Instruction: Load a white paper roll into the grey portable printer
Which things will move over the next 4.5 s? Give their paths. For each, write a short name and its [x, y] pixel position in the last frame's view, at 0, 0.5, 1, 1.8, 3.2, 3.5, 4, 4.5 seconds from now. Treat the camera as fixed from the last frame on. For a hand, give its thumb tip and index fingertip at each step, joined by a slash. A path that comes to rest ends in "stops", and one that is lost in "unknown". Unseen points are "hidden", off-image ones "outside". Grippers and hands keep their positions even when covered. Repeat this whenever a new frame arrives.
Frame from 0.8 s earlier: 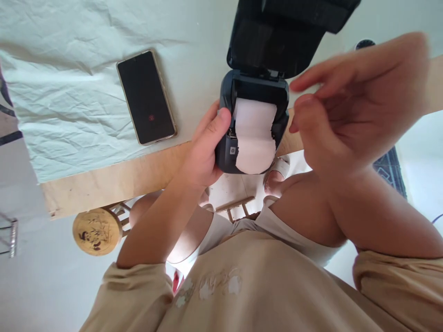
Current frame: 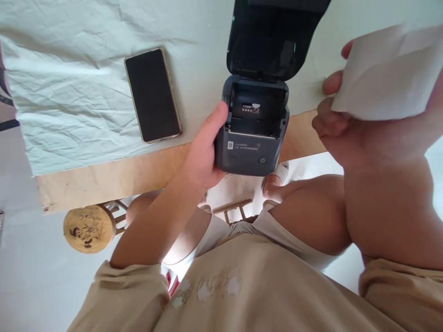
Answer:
white paper roll with narrow core: [384, 76] [316, 88] [302, 91] stops
white paper roll with wide black core: [367, 70] [367, 70] [367, 70] [276, 112] [258, 132] [256, 130] hidden hidden
left hand: [214, 99]/[250, 109] [214, 101]/[254, 114] [213, 104]/[252, 105] [230, 100]/[246, 111] [254, 141]/[234, 93] [250, 143]/[227, 92] [243, 127]/[231, 90] [243, 126]/[244, 120]
right hand: [374, 67]/[341, 67] [285, 114]/[304, 75] [344, 85]/[365, 41] [269, 133]/[273, 103] [303, 105]/[335, 23] unknown

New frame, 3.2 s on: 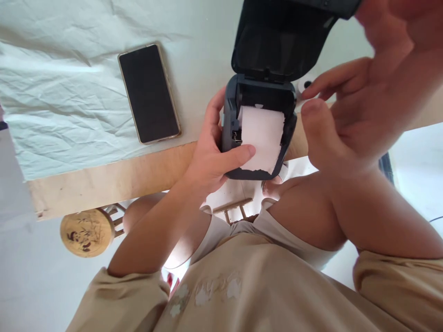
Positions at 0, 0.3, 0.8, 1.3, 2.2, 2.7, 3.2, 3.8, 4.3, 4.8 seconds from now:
white paper roll with narrow core: [306, 88] [306, 88] [306, 88] [306, 88] [306, 88] [306, 88] [306, 88] [306, 88] [306, 88] [296, 91]
white paper roll with wide black core: [262, 132] [260, 130] hidden hidden hidden hidden [268, 132] [317, 126] [374, 71] [366, 66]
left hand: [258, 142]/[236, 91] [254, 143]/[227, 90] [247, 127]/[233, 88] [247, 126]/[247, 120] [223, 98]/[251, 108] [212, 99]/[241, 107] [233, 109]/[251, 110] [239, 110]/[254, 111] [221, 106]/[246, 112] [211, 101]/[247, 111]

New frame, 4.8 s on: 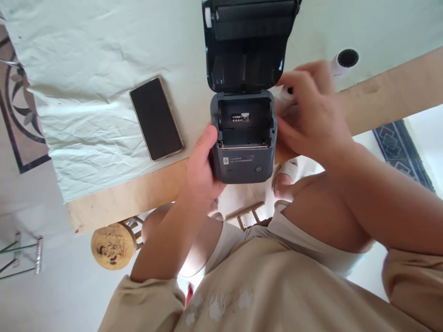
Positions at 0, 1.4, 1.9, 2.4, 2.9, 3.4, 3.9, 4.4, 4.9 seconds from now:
grey portable printer: [244, 131] [251, 134] [258, 136] [256, 136] stops
white paper roll with narrow core: [285, 96] [260, 139] [263, 145] hidden hidden hidden hidden hidden hidden
left hand: [207, 119]/[239, 123] [238, 128]/[243, 124] [255, 157]/[238, 112] [249, 157]/[236, 118] [247, 140]/[242, 127] [247, 137]/[243, 123] [214, 119]/[241, 122] [212, 121]/[235, 123] [213, 118]/[235, 122]
right hand: [274, 118]/[274, 83] [263, 149]/[267, 153] [321, 101]/[360, 3] [269, 140]/[262, 96] [262, 150]/[259, 99] [260, 147]/[259, 97] [267, 144]/[260, 101] [270, 160]/[259, 109] [268, 156]/[259, 110]

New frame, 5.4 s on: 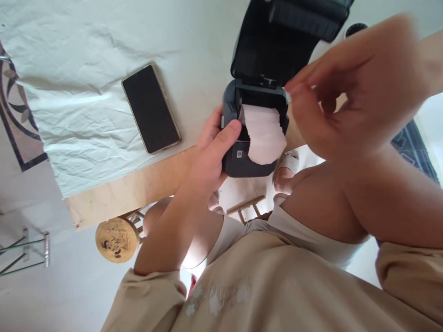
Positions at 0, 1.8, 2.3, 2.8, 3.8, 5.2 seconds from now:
grey portable printer: [255, 122] [245, 121] [242, 124] [239, 127] [247, 120] [249, 137]
white paper roll with narrow core: [262, 127] [294, 76] [294, 76] [294, 76] [294, 76] hidden
white paper roll with wide black core: [355, 32] [336, 43] [368, 31] [251, 107] [247, 131] hidden
left hand: [237, 113]/[242, 109] [225, 106]/[239, 108] unknown
right hand: [295, 90]/[276, 100] [340, 53]/[337, 28] [374, 20]/[362, 10] [259, 127]/[272, 104] unknown

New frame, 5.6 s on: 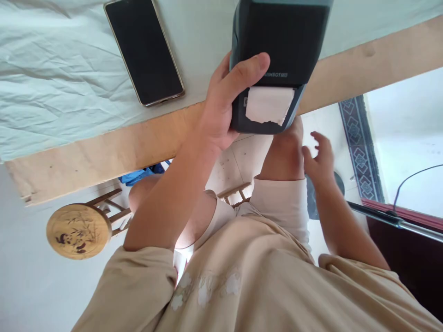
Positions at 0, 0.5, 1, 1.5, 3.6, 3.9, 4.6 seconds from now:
grey portable printer: [276, 63] [272, 66] [275, 67] [275, 66] [271, 64] [272, 50] [266, 45]
left hand: [266, 49]/[269, 57] [256, 47]/[262, 59] [247, 30]/[268, 57] [240, 37]/[267, 56] [242, 37]/[270, 45] [268, 38]/[267, 51] [260, 47]/[251, 38]
right hand: [301, 146]/[307, 136] [261, 150]/[271, 129] [249, 140]/[251, 132] [251, 196]/[251, 189] unknown

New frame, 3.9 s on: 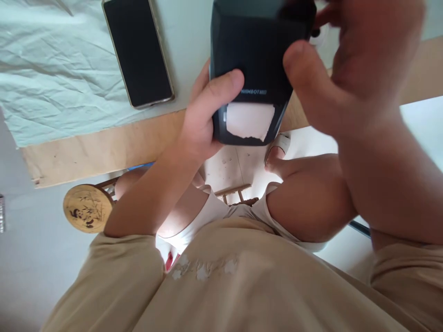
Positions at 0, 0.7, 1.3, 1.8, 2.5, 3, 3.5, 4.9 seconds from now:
grey portable printer: [256, 70] [247, 67] [245, 73] [255, 69] [265, 80] [264, 83] [255, 77] [253, 75]
white paper roll with narrow core: [318, 35] [318, 35] [318, 35] [318, 35] [318, 35] [318, 35] [318, 35] [310, 17]
white paper roll with wide black core: hidden hidden hidden hidden [269, 78] [276, 84] outside hidden
left hand: [248, 61]/[253, 69] [240, 69]/[237, 54] [205, 39]/[238, 58] [214, 46]/[237, 65] [248, 60]/[256, 74] [249, 68]/[258, 72] [224, 58]/[251, 74] [235, 57]/[246, 68]
right hand: [296, 48]/[283, 9] [262, 91]/[260, 32] [256, 71]/[246, 16] [263, 112]/[262, 24] [272, 78]/[271, 74] [278, 103]/[276, 66] outside [281, 75]/[284, 3]

